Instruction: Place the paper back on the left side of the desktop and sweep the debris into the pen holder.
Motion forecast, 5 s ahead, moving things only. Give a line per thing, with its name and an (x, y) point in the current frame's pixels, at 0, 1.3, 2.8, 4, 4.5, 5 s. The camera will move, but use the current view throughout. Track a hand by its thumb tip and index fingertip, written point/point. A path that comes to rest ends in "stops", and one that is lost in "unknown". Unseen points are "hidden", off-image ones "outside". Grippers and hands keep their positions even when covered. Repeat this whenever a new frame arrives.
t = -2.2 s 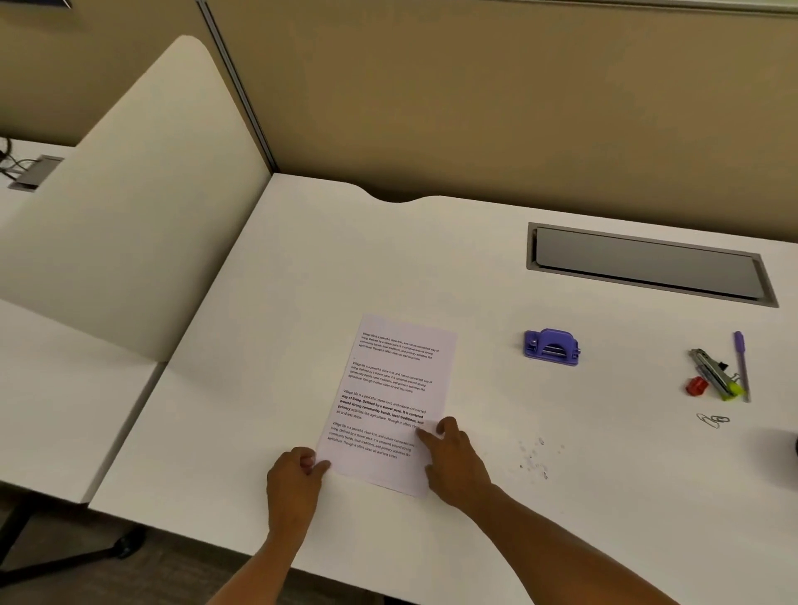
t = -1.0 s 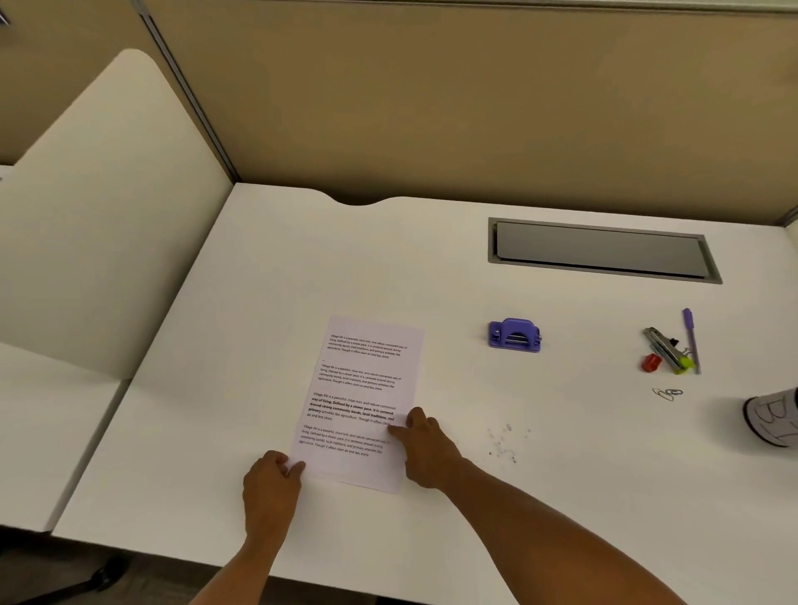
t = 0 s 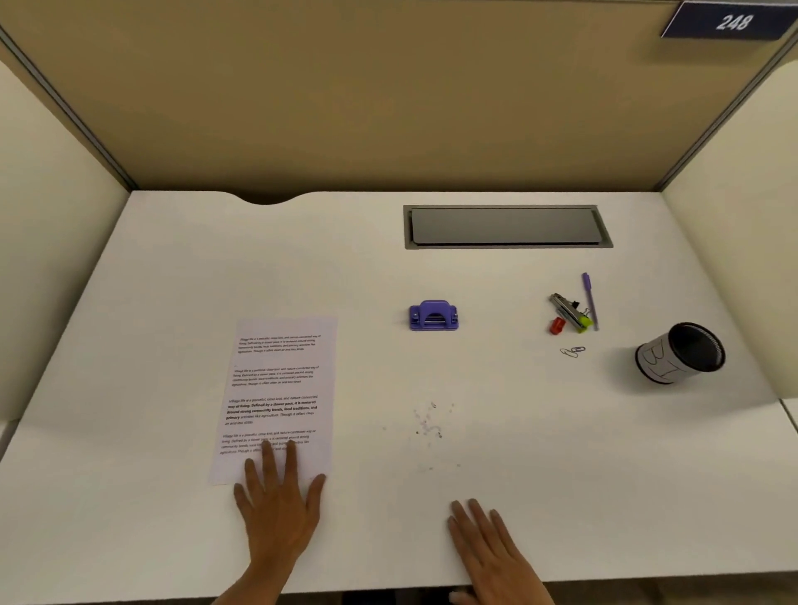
left hand: (321, 473)/(290, 453) (398, 483)/(374, 437) (396, 462)/(381, 425) (397, 458)/(383, 415) (404, 458)/(388, 413) (404, 458)/(388, 413)
right hand: (445, 600)/(453, 523) (435, 601)/(419, 526) (423, 453)/(472, 419) (437, 425)/(458, 378) (432, 478)/(448, 417) (426, 455)/(434, 408)

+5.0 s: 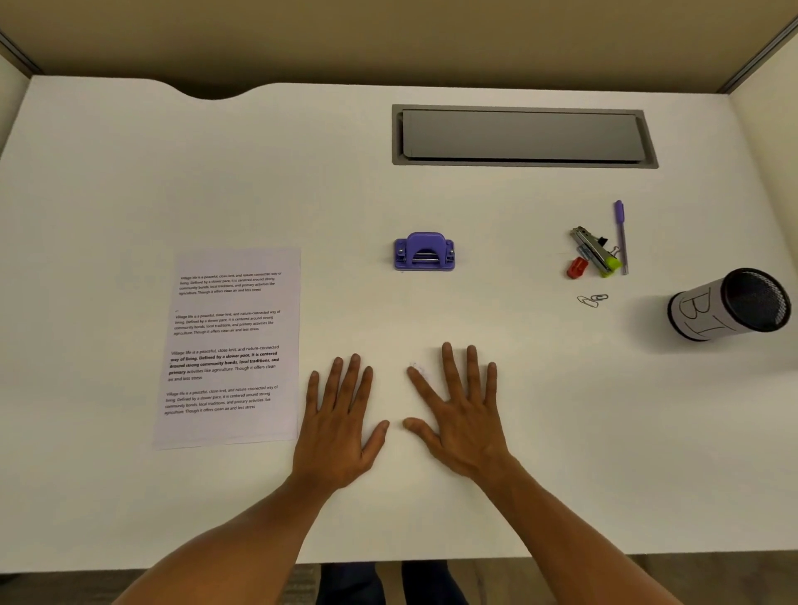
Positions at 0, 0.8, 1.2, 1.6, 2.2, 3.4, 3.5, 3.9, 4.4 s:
small paper debris bits: (418, 372) (416, 368) (417, 375) (416, 371) (411, 373) (777, 291) outside (771, 302) (424, 369)
left hand: (382, 421)/(364, 368) (381, 419)/(363, 367) (381, 419)/(364, 368) (382, 420)/(364, 368) (382, 420)/(364, 368) (401, 388)/(374, 346) (401, 388)/(374, 346) (403, 391)/(383, 348) (404, 391)/(385, 347)
right hand: (407, 419)/(419, 364) (405, 391)/(420, 332) (425, 399)/(439, 343) (416, 380)/(418, 353) (424, 373)/(408, 363) (752, 295)/(766, 286) (783, 295)/(792, 286) (777, 302)/(773, 291) (772, 298)/(775, 290)

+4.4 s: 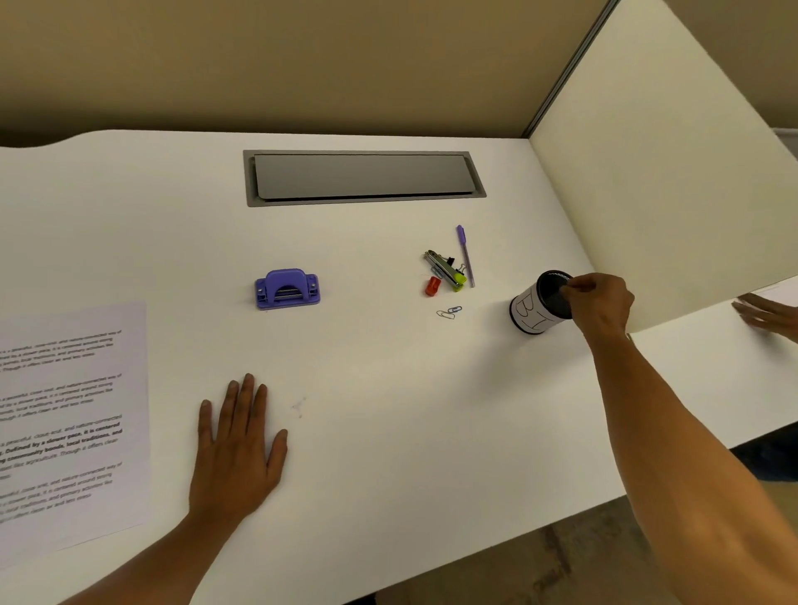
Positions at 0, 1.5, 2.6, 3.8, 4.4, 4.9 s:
small paper debris bits: (299, 405) (306, 401) (303, 400) (297, 404) (392, 372) (580, 286)
right hand: (569, 291)/(571, 284) (308, 403)/(307, 387) (278, 406)/(315, 370) (298, 398)/(300, 392) (397, 359)/(394, 352) (579, 286)/(577, 282)

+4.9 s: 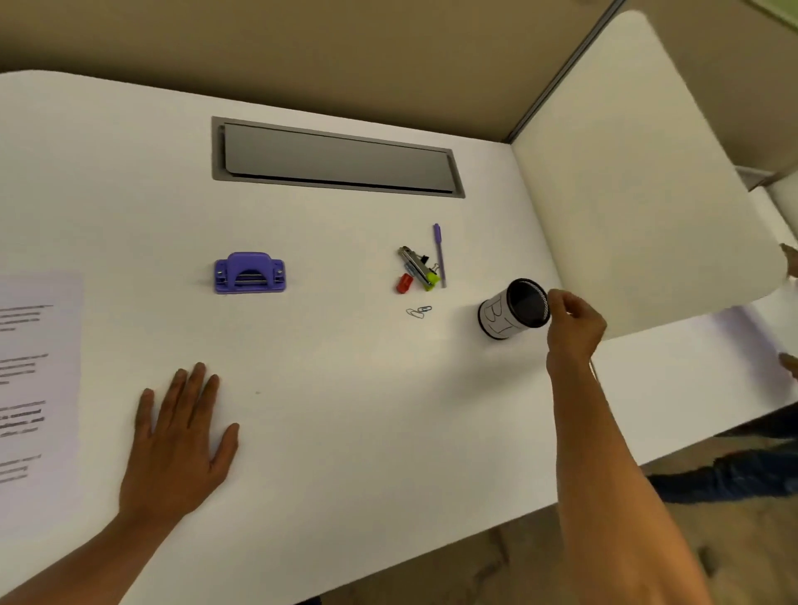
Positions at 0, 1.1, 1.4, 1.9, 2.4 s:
right hand: (549, 296)/(547, 293) (254, 401)/(261, 392) (259, 387)/(263, 381) (321, 370)/(311, 364) (551, 295)/(549, 299)

